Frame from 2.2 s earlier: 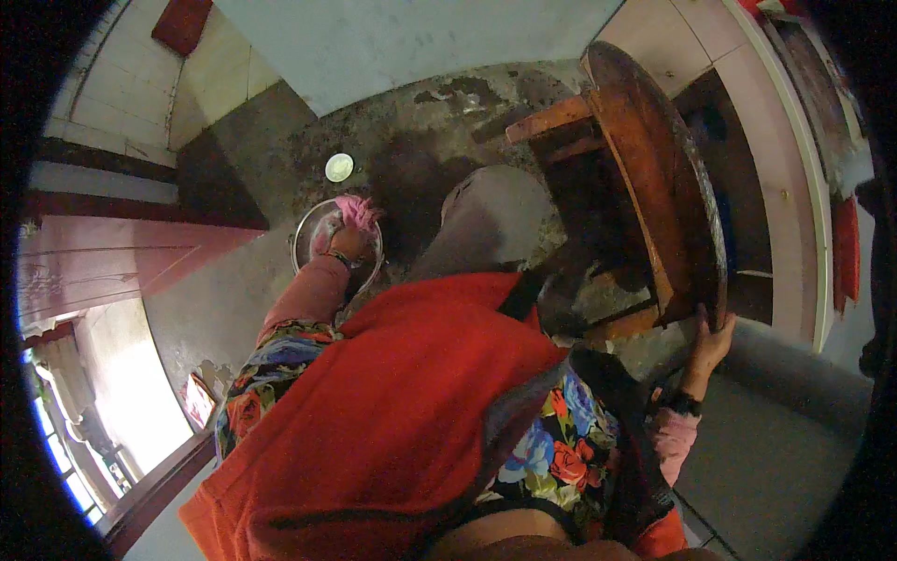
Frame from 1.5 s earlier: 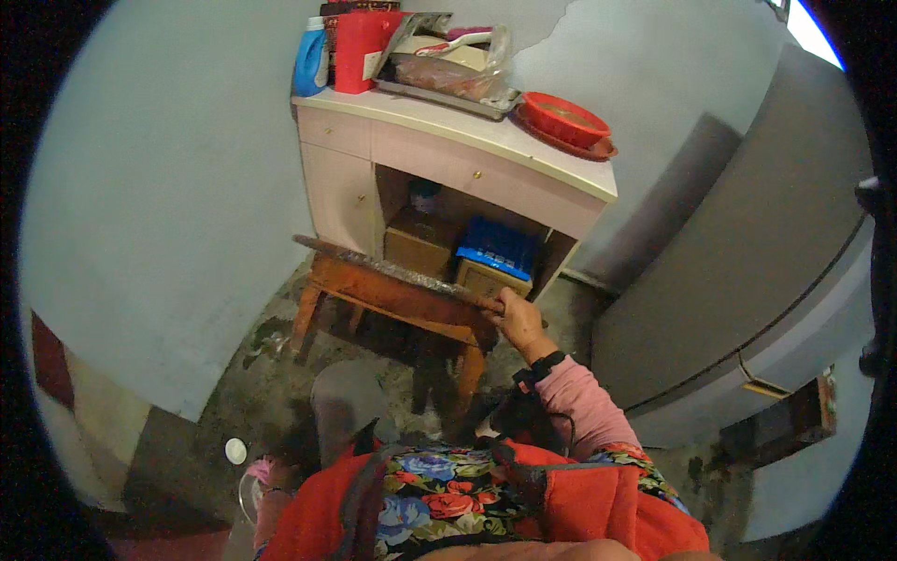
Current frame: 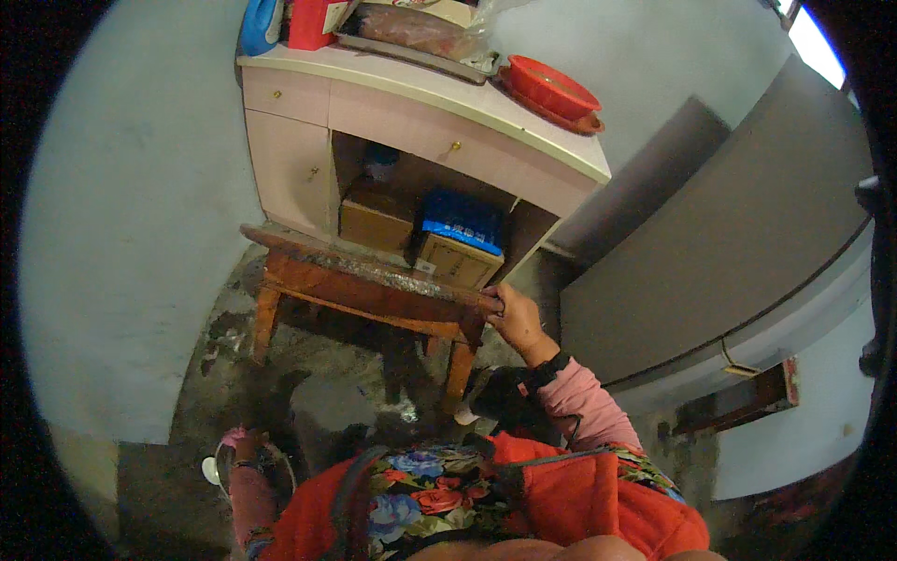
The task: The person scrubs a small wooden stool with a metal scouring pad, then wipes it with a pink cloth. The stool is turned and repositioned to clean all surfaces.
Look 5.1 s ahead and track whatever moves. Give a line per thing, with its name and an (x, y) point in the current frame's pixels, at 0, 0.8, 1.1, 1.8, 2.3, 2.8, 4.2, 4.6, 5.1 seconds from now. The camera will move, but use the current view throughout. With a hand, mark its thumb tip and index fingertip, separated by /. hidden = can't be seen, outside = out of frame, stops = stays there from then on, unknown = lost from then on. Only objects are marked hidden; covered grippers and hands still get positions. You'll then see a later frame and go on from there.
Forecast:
small round wooden stool: (371, 292) (374, 292) (376, 297) (479, 327) (472, 326) (480, 322) (472, 316) (464, 321) (457, 329)
metal scouring pad: hidden hidden (178, 422) (554, 288) (528, 313) (542, 316) (533, 313) (526, 324) (571, 340)
left hand: (256, 444)/(249, 437) (259, 478)/(250, 468) (188, 420)/(177, 415) (462, 268)/(468, 227) (419, 281)/(394, 282) (433, 287)/(411, 287) (446, 296)/(426, 295) (447, 282)/(424, 280) (441, 276)/(419, 273)
right hand: (486, 314)/(490, 292) (477, 308)/(487, 291) (470, 311)/(478, 280) (546, 287)/(555, 266) (539, 301)/(536, 306) (547, 301)/(545, 310) (537, 317)/(526, 312) (535, 345)/(535, 323) (564, 343)/(569, 336)

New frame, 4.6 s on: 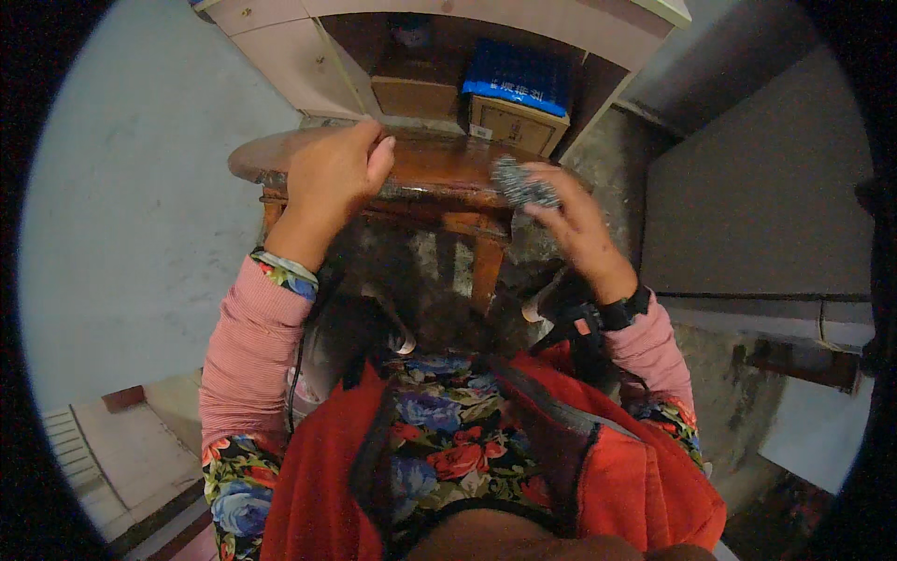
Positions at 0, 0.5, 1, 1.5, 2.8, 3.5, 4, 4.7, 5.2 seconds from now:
small round wooden stool: (418, 182) (412, 191) (423, 188) (420, 192) (415, 191) (416, 188) (412, 187) (423, 186) (456, 188)
metal scouring pad: (520, 184) (608, 211) (492, 186) (477, 184) (574, 166) (544, 161) (586, 173) (557, 167) (583, 174)
left hand: (387, 141)/(367, 143) (383, 135)/(365, 136) (384, 132)/(367, 130) (382, 131)/(366, 132) (379, 130)/(364, 129) (376, 130)/(361, 131) (375, 129)/(360, 128) (370, 131)/(356, 133) (364, 146)/(353, 148)
right hand: (532, 212)/(535, 183) (597, 214)/(607, 207) (517, 205)/(511, 179) (493, 197)/(496, 173) (551, 153)/(566, 158) (520, 154)/(541, 163) (566, 154)/(577, 161) (546, 159)/(560, 165) (592, 160)/(595, 164)

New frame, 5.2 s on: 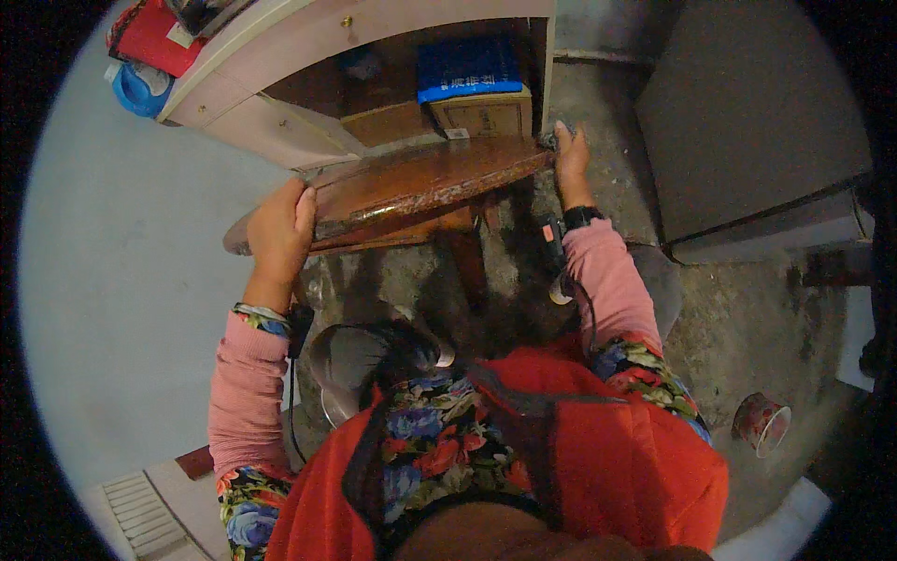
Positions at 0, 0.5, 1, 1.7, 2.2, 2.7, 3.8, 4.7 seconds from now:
small round wooden stool: (404, 199) (416, 197) (401, 201) (368, 219) (359, 230) (358, 241) (383, 257) (382, 267)
metal scouring pad: (552, 140) (555, 144) (542, 140) (482, 148) (485, 154) (488, 149) (332, 235) hidden
left hand: (309, 192)/(304, 195) (312, 198)/(308, 204) (313, 195)/(309, 201) (315, 192)/(309, 195) (322, 187)/(316, 192) (318, 189)/(314, 193) (347, 250)/(333, 246) (357, 247)/(348, 245)
right hand: (553, 122)/(563, 125) (558, 120)/(563, 121) (533, 122)/(544, 127) (457, 152)/(478, 153) (455, 152)/(477, 154) (465, 146)/(490, 143) (435, 179)/(451, 181) (446, 232)/(436, 205)

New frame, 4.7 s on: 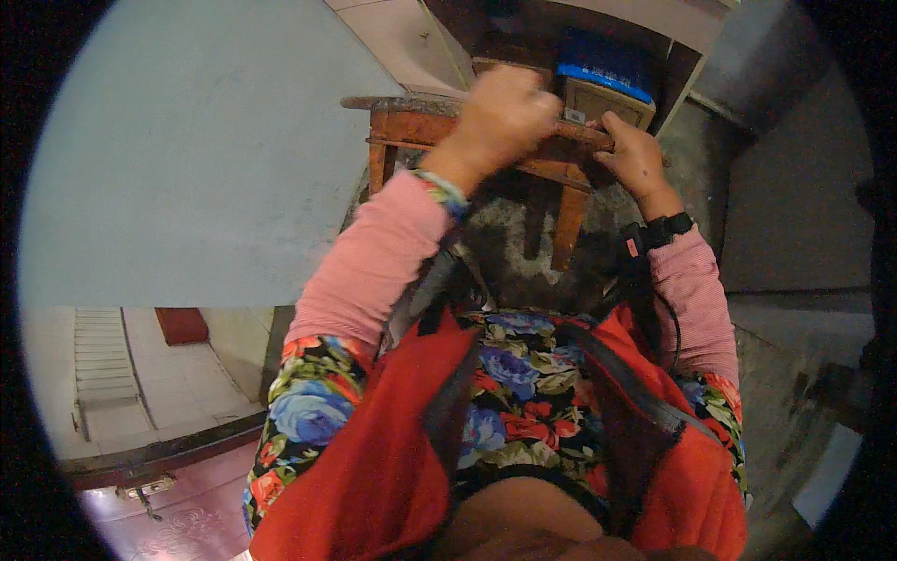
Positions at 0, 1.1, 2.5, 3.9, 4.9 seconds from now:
small round wooden stool: (526, 157) (496, 142) (472, 130) (486, 127) (534, 138)
metal scouring pad: hidden hidden hidden (362, 82) (427, 94)
left hand: (544, 117)/(542, 108) (447, 74)/(435, 74) (370, 88)/(370, 95) (383, 90)/(373, 72) (429, 97)/(419, 85)
right hand: (596, 153)/(599, 126) (591, 153)/(596, 128) (575, 143)/(569, 118) (559, 139)/(563, 120) (599, 148)/(599, 123)

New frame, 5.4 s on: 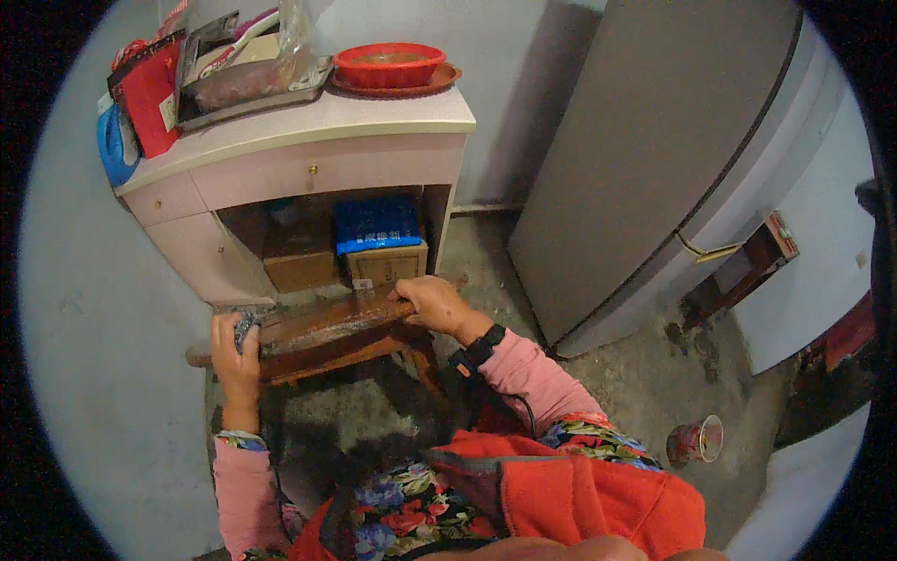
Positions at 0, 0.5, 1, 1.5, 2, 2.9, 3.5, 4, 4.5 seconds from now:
metal scouring pad: (247, 330) (246, 334) (248, 324) (253, 309) (271, 286) (262, 297) (264, 292) (265, 293) (275, 298)
left hand: (250, 330)/(240, 320) (250, 336)/(239, 325) (251, 326)/(242, 315) (262, 311)/(251, 301) (280, 292)/(264, 286) (272, 296)/(257, 291) (272, 293)/(256, 289) (276, 296)/(260, 291) (285, 298)/(269, 294)
right hand: (405, 318)/(397, 296) (402, 319)/(398, 300) (405, 312)/(401, 292) (412, 301)/(409, 279) (405, 278)/(403, 273) (401, 288)/(398, 283) (400, 293)/(403, 282) (406, 292)/(404, 281) (418, 289)/(413, 278)

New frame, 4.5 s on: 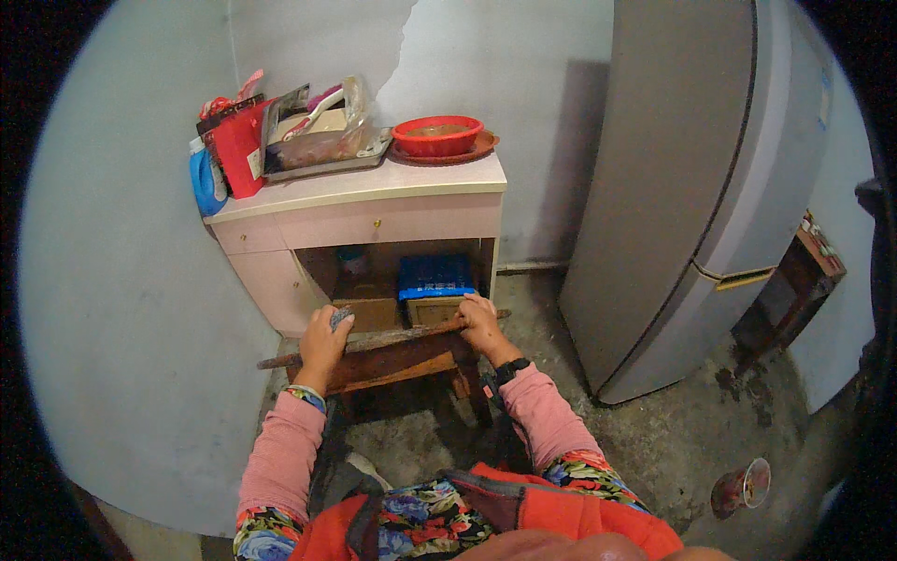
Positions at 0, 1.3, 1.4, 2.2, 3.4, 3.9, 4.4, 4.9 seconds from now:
small round wooden stool: (392, 359) (390, 349) (390, 349) (390, 349) (429, 346) (381, 361) (405, 366) (441, 366)
metal scouring pad: (339, 318) (417, 314) (415, 317) (415, 332) hidden (429, 322) (538, 319) (545, 312)
left hand: (348, 318)/(335, 315) (398, 306)/(390, 301) (398, 305)/(391, 301) (409, 332)/(407, 324) (329, 323)/(327, 332) (334, 328)/(330, 336) (346, 342)/(343, 346) (368, 344)/(367, 354)
right hand: (464, 327)/(459, 317) (445, 309)/(439, 295) (441, 314)/(435, 295) (422, 332)/(425, 319) (362, 341)/(366, 339) (425, 322)/(437, 316) (546, 303)/(547, 304) (536, 304)/(541, 307)

